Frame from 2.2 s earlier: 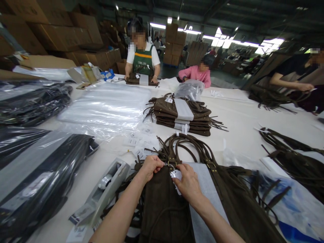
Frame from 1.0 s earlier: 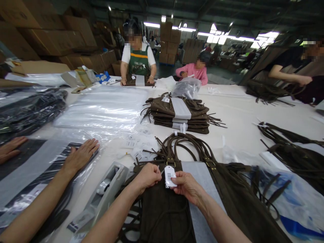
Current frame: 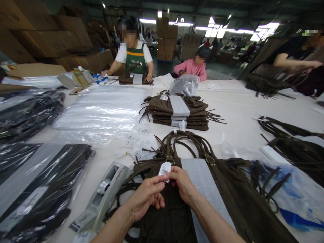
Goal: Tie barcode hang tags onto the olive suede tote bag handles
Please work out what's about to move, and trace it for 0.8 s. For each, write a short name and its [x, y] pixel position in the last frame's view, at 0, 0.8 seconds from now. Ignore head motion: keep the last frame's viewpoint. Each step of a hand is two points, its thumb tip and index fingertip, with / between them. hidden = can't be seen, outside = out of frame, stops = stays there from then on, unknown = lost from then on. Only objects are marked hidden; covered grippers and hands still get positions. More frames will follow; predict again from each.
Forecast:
left hand: [166, 183]/[170, 178] [164, 174]/[166, 174]
right hand: [167, 173]/[169, 175] [174, 173]/[173, 174]

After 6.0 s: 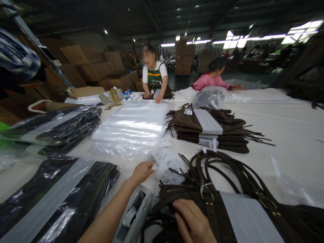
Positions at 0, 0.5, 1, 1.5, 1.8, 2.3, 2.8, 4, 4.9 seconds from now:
white barcode hang tag: hidden hidden [153, 157] [153, 158] [156, 159] [158, 160] [154, 167] hidden hidden
left hand: [153, 170]/[152, 171] [155, 172]/[155, 175] [153, 175]/[155, 178] [152, 176]/[152, 177] [151, 174]/[151, 177] [147, 174]/[147, 175] [148, 175]/[148, 176] [195, 188]/[200, 188] [197, 188]/[198, 194]
right hand: [179, 217]/[172, 207] [164, 151]/[161, 148] [161, 164]/[161, 167] [159, 171]/[163, 172] [167, 160]/[169, 163] [168, 147]/[168, 152] [160, 160]/[162, 165] [244, 209]/[246, 219] [227, 207]/[226, 211]

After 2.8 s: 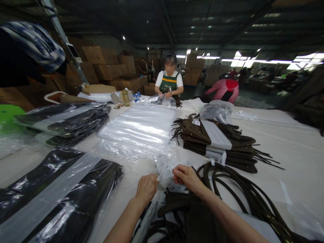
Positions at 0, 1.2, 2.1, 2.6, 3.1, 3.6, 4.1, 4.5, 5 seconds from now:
white barcode hang tag: [170, 172] hidden hidden outside outside outside outside outside outside
left hand: [158, 180]/[157, 181] [207, 202]/[211, 202] [209, 202]/[209, 208] [211, 214]/[212, 223] [211, 219]/[212, 226] [216, 223]/[216, 228] [226, 235]/[233, 242] [223, 231]/[229, 237] [227, 229]/[230, 236]
right hand: [176, 166]/[177, 171] [266, 233]/outside [243, 229]/[242, 233] outside/[244, 235] outside outside outside [237, 238]/[233, 239] [235, 227]/[233, 232]

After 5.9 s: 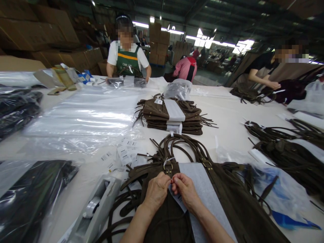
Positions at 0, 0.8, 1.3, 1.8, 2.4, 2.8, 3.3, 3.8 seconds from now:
white barcode hang tag: [178, 200] [178, 200] [179, 201] [179, 202] [179, 202] [179, 203] [170, 189] [172, 191]
right hand: [174, 177]/[173, 181] [174, 177]/[173, 182] [171, 178]/[171, 183] [170, 179]/[171, 183] [170, 179]/[171, 183] [170, 179]/[171, 183] [168, 180]/[169, 185] [174, 203]/[168, 186]

